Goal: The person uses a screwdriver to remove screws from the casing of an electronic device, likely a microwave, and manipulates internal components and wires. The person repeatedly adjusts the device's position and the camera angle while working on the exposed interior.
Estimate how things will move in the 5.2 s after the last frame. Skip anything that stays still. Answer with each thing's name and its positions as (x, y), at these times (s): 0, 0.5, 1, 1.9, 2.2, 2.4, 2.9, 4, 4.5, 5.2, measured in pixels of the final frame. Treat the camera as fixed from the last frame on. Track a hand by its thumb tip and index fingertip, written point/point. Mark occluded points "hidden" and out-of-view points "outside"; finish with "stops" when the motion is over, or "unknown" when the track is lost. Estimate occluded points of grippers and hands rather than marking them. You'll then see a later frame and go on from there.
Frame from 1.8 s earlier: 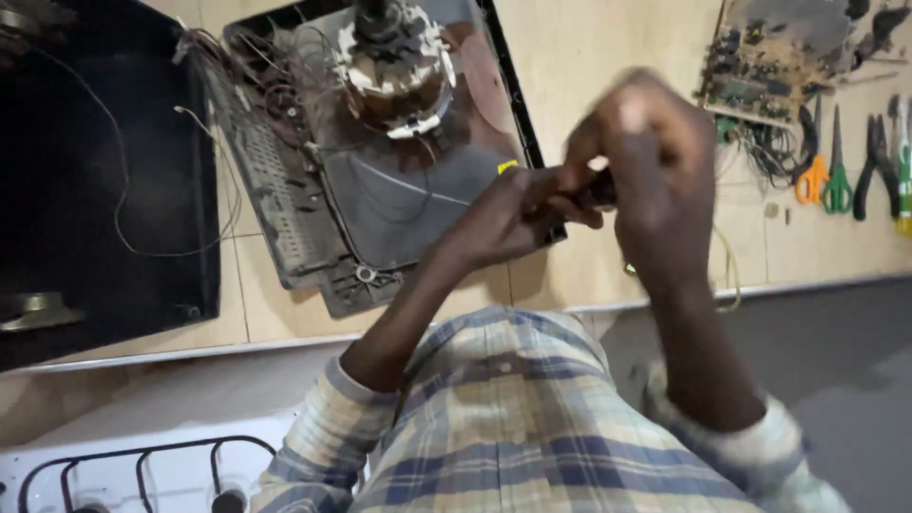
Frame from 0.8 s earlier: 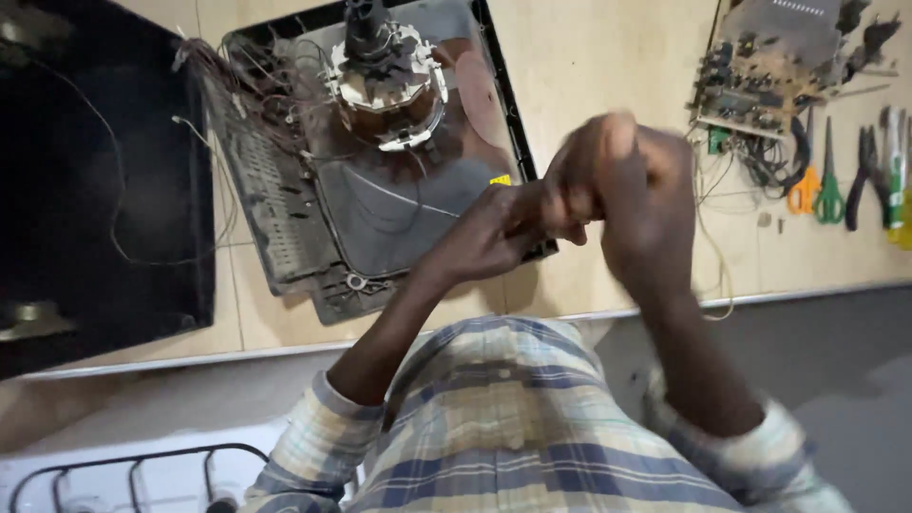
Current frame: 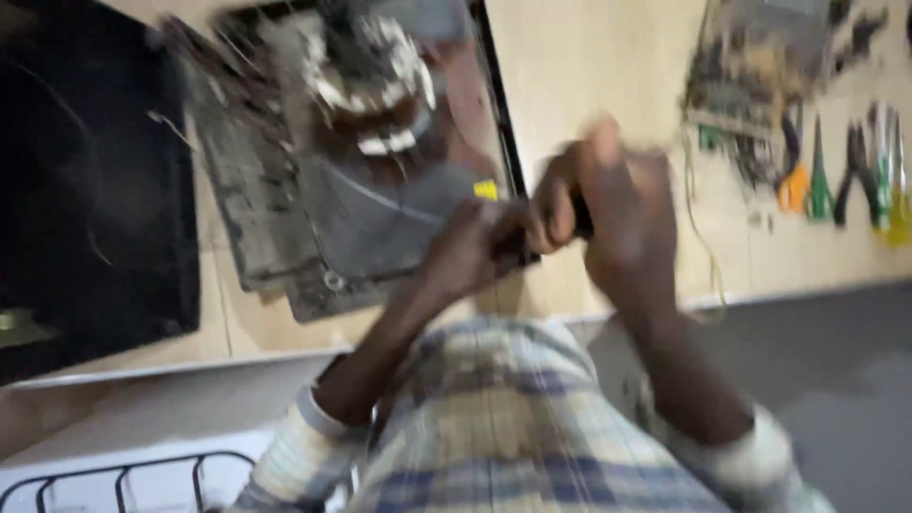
black-handled screwdriver: (579, 214) (573, 232) (559, 226) (599, 287) (596, 258) (580, 243) (572, 252) (531, 237) (482, 225) (425, 228)
left hand: (528, 256)/(547, 242) (537, 261)/(560, 246) (534, 260)/(548, 236) (531, 273)/(569, 258) (531, 261)/(569, 242) (540, 259)/(563, 240) (547, 254)/(561, 240) (584, 290)/(536, 219) (549, 256)/(541, 238) (502, 247)/(495, 228)
right hand: (617, 156)/(578, 236) (595, 203)/(575, 240) (512, 243)/(561, 201) (604, 335)/(589, 279) (586, 309)/(577, 243) (572, 281)/(593, 222) (562, 277)/(566, 240) (544, 273)/(596, 225) (548, 245)/(545, 223) (548, 268)/(537, 226)

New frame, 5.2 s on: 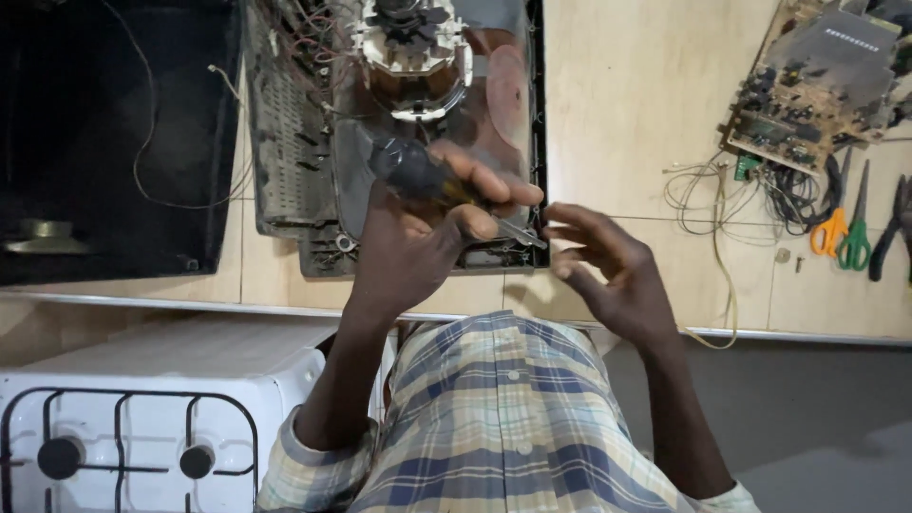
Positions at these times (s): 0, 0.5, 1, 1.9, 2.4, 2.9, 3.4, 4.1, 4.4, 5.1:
CRT tube in black front casing: (413, 131) (413, 131) (413, 131) (413, 131) (413, 131) (413, 131) (413, 131) (410, 130) (416, 118) (438, 109)
black-handled screwdriver: (435, 182) (441, 185) (497, 207) (499, 218) (495, 231) (487, 219) (593, 260) (587, 234) (698, 226) (675, 194)
small metal screw: hidden (813, 264) (799, 291) stops
round metal washer: hidden hidden hidden hidden hidden (800, 265) (779, 274) stops
left hand: (504, 211)/(502, 196) (479, 206)/(478, 189) (554, 243)/(550, 230) (541, 245)/(538, 234) (552, 255)/(552, 266) (547, 245)/(531, 229) (601, 283)/(607, 209) (193, 160)/(114, 103) (315, 152)/(242, 36) (469, 40)/outside
right hand: (552, 260)/(548, 218) (814, 261)/(815, 263) (705, 224)/(705, 225) (644, 235)/(643, 238) (560, 280)/(570, 227) (798, 262)/(801, 251) (547, 287)/(551, 238) (575, 253)/(566, 231) (664, 242)/(669, 234) (765, 219)/(646, 222)

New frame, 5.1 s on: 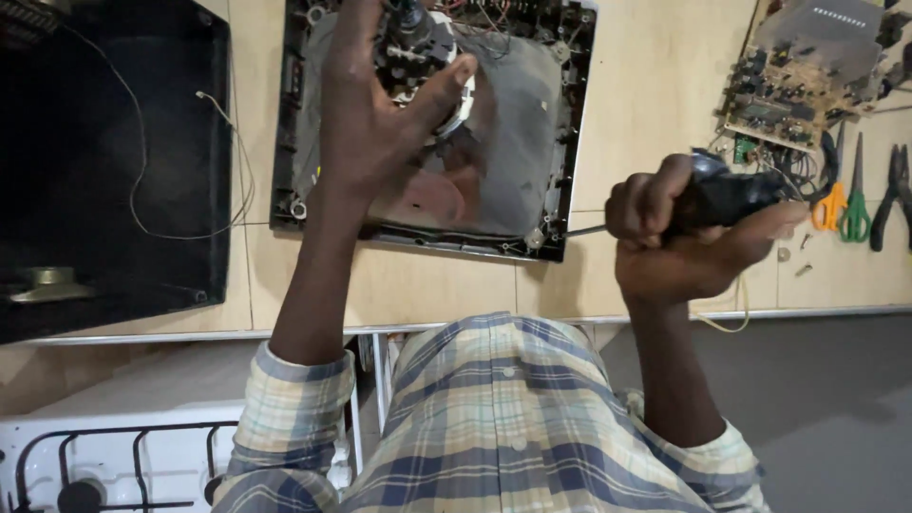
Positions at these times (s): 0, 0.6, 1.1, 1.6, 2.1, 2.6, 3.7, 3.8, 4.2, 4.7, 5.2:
CRT tube in black front casing: (435, 125) (419, 119) (416, 116) (410, 128) (381, 91) (361, 106) (395, 97) (395, 97) (417, 111) (417, 118) (413, 109)
black-handled screwdriver: (691, 202) (658, 185) (598, 166) (587, 193) (574, 191) (580, 213) (570, 193) (576, 203) (608, 215) (607, 228) (592, 205)
left hand: (468, 61)/outside (464, 57)/outside (466, 59)/outside (458, 66)/outside (462, 77)/outside (460, 91)/outside (541, 225)/(528, 165) (568, 245)/(573, 184) (562, 222)/(594, 217) (545, 227)/(591, 220) (565, 225)/(598, 201)
right hand: (788, 225)/(660, 228) (731, 206)/(625, 207) (634, 162)/(583, 176) (574, 164)/(646, 194) (606, 241)/(583, 217) (614, 242)/(582, 211) (575, 165)/(608, 168) (579, 169)/(607, 175) (638, 174)/(645, 168) (694, 220)/(679, 223) (647, 184)/(630, 252)

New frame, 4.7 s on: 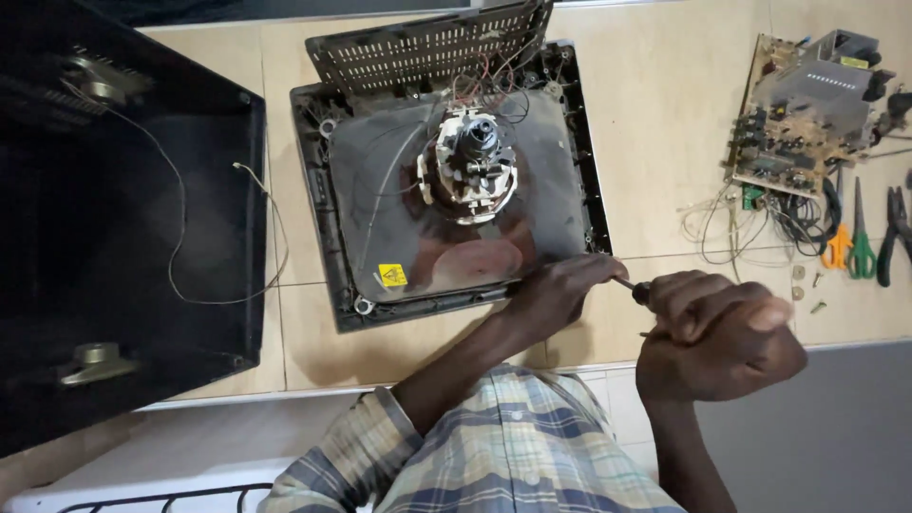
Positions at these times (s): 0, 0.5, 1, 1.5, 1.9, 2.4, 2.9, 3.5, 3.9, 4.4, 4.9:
CRT tube in black front casing: (453, 188) (453, 183) (454, 188) (463, 179) (450, 169) (449, 154) (446, 176) (438, 181) (439, 194) (430, 194) (439, 188)
black-handled screwdriver: (646, 294) (634, 277) (636, 280) (655, 235) (639, 223) (665, 196) (662, 237) (640, 252) (664, 242) (656, 235) (649, 260)
left hand: (574, 281)/(621, 277) (597, 282)/(629, 262) (572, 283)/(627, 253) (587, 198)/(517, 136) (532, 148)/(442, 95) (527, 151)/(429, 90) (520, 160)/(422, 101) (521, 164)/(424, 107) (516, 157)/(422, 105) (523, 166)/(430, 109) (552, 249)/(512, 242)
right hand: (742, 305)/(732, 310) (715, 293)/(688, 336) (710, 256)/(662, 260) (738, 166)/(681, 215) (707, 153)/(664, 212) (741, 150)/(746, 193) (662, 223)/(730, 221) (650, 271)/(673, 257) (659, 231)/(681, 228) (677, 252)/(651, 223) (661, 290)/(648, 278)

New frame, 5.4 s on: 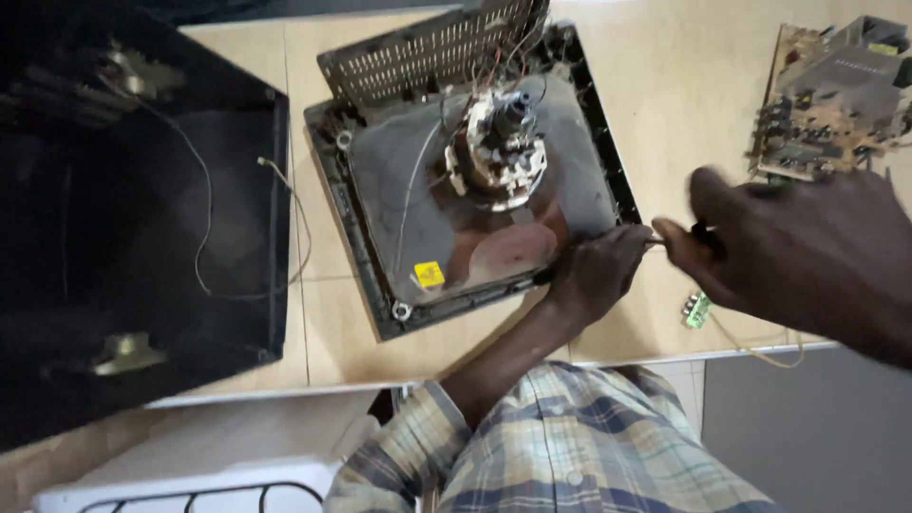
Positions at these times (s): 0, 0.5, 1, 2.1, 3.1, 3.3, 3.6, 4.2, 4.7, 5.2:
black-handled screwdriver: (695, 235) (694, 240) (691, 250) (705, 250) (732, 202) (717, 204) (686, 234) (722, 219) (720, 252) (725, 243)
left hand: (641, 247)/(647, 237) (647, 243)/(650, 231) (665, 262)/(713, 240) (697, 272)/(734, 226) (656, 242)/(642, 214) (676, 228)/(723, 184) (659, 244)/(682, 224) (689, 242)/(716, 213) (677, 252)/(673, 237) (685, 249)/(721, 243)
right hand: (667, 234)/(731, 222) (727, 216)/(740, 253) (690, 272)/(716, 262) (730, 279)/(729, 253) (724, 211)/(796, 197) (699, 233)/(753, 208) (719, 260)/(701, 222) (695, 243)/(745, 210) (742, 260)/(686, 233) (730, 267)/(711, 219)

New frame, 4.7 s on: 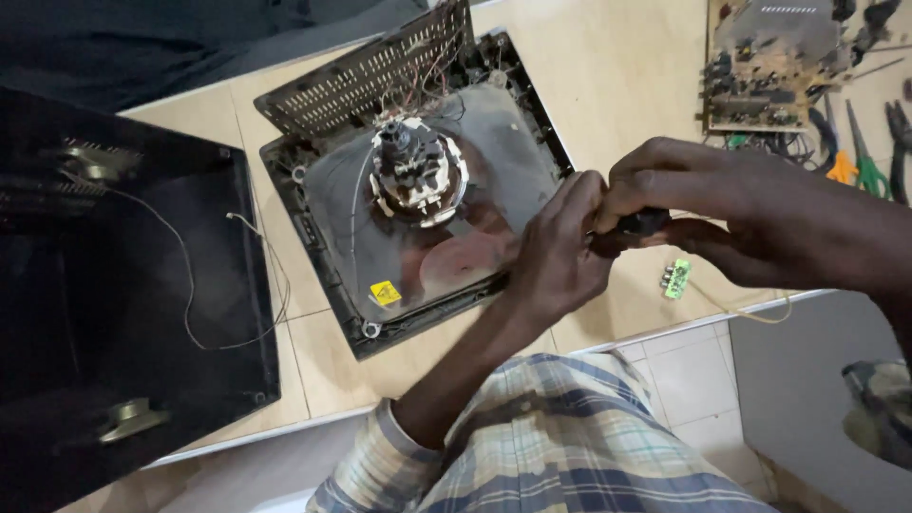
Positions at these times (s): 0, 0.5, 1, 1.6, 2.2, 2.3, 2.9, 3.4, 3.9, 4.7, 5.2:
black-handled screwdriver: (638, 224) (638, 214) (640, 188) (653, 201) (642, 206) (634, 209) (635, 225) (652, 208) (656, 191) (636, 195) (640, 176)
left hand: (606, 230)/(593, 217) (611, 226)/(641, 214) (629, 221)/(626, 188) (606, 223)/(632, 196) (606, 222)/(630, 204) (608, 228)/(632, 222) (594, 233)/(631, 208) (647, 232)/(615, 213) (625, 225)/(633, 203) (609, 218)/(609, 185) (601, 208)/(640, 182)
right hand: (658, 228)/(598, 212) (638, 239)/(613, 196) (617, 227)/(642, 170) (684, 208)/(618, 194) (669, 225)/(621, 205) (677, 211)/(614, 211) (652, 250)/(621, 210) (618, 242)/(651, 175) (674, 218)/(635, 193) (675, 210)/(618, 174) (647, 199)/(637, 167)

